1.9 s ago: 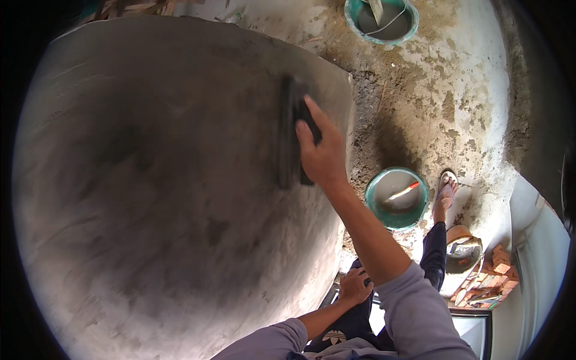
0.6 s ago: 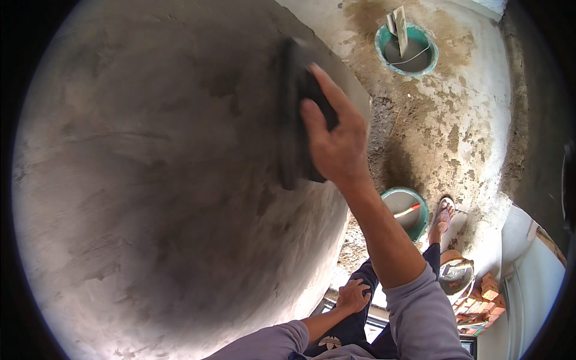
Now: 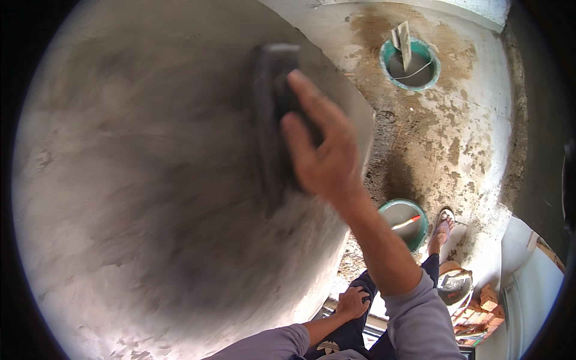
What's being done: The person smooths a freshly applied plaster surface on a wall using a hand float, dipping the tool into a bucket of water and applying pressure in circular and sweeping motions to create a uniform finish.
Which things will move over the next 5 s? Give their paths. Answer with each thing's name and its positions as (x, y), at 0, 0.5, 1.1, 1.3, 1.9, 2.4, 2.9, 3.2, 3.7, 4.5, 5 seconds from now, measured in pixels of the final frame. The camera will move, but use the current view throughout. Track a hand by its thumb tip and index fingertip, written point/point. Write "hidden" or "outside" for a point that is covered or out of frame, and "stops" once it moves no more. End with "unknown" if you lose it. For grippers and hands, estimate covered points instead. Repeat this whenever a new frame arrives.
black hand float: (280, 124) (289, 163) (166, 94) (100, 146) (52, 108) (47, 275) (70, 333) (41, 278) hidden hidden hidden
left hand: (367, 302)/(366, 295) (368, 301)/(367, 292) outside unknown
right hand: (301, 130)/(308, 90) (292, 149)/(296, 106) (177, 85)/(199, 31) (97, 149)/(96, 74) unknown

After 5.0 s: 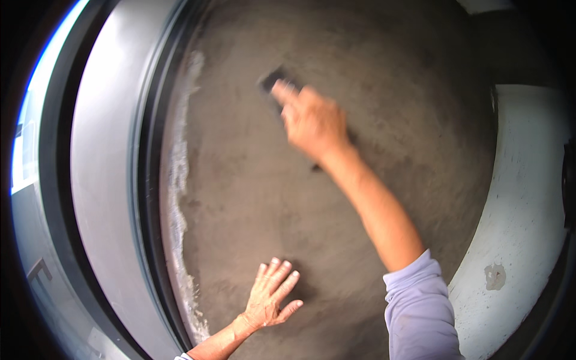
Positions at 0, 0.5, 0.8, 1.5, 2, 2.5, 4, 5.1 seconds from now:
black hand float: (286, 103) (320, 46) (204, 138) (297, 246) (458, 214) (423, 214) (241, 319) (414, 312)
left hand: (301, 305)/(295, 276) outside outside (280, 165)/(274, 126) (354, 275)/(372, 251) outside/(260, 343) (218, 287)/(209, 256) (278, 299)/(283, 274)
right hand: (290, 115)/(279, 95) (314, 31)/(317, 16) (222, 157)/(209, 140) (321, 249)/(305, 237) (460, 208)/(468, 200) (427, 209)/(434, 193) (248, 327)/(236, 316) (410, 313)/(417, 311)

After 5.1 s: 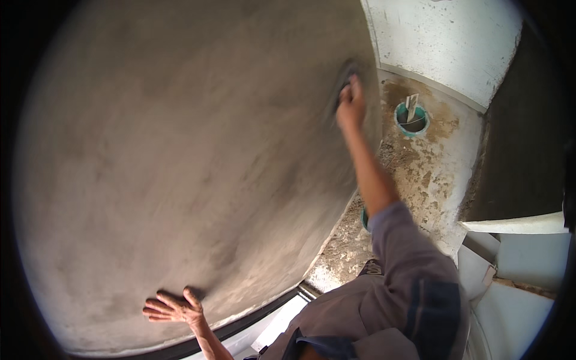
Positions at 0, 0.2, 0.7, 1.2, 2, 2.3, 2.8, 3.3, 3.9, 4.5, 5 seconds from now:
black hand float: (344, 90) (293, 155) outside (342, 77) outside outside outside (292, 223) (431, 262) (438, 246) (435, 286)
left hand: (186, 290)/(154, 294) (184, 293)/(152, 297) (188, 296)/(152, 299) (190, 286)/(155, 290) (195, 297)/(162, 303) (198, 284)/(171, 286) (204, 276)/(179, 279) (197, 274)/(168, 272) (370, 328)/(369, 319) (389, 352)/(394, 347) outside
right hand: (339, 96)/(347, 84) (301, 160)/(307, 139) (295, 4)/outside (339, 68)/(344, 55) outside outside outside (297, 217)/(290, 198) (439, 253)/(430, 253) (443, 241)/(437, 242) (440, 282)/(436, 285)

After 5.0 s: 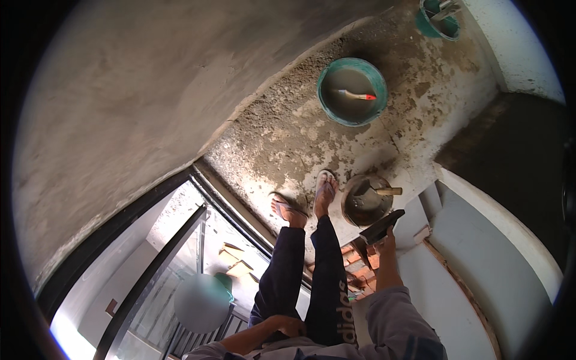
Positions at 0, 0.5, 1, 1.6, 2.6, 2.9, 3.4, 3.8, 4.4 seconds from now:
black hand float: (382, 227) (383, 221) (389, 202) (415, 162) (374, 117) (357, 77) (245, 45) (236, 57) (220, 102)
brown mortar bucket with trowel: (367, 199) (366, 201) (372, 195) (403, 156) stops
left hand: (296, 342)/(303, 342) (285, 313)/(290, 304) (301, 321)/(300, 311) (308, 338)/(309, 329) (311, 229)/(321, 217) (295, 203)/(302, 191) (292, 183)/(296, 173) (292, 181)/(296, 175) (293, 188)/(293, 184)
right hand: (391, 226)/(383, 225) (390, 221)/(383, 220) (400, 201)/(392, 198) (423, 159)/(417, 159) (368, 110)/(365, 102) (365, 77)/(365, 63) (252, 54)/(254, 39) (241, 64)/(237, 50) (224, 113)/(222, 102)

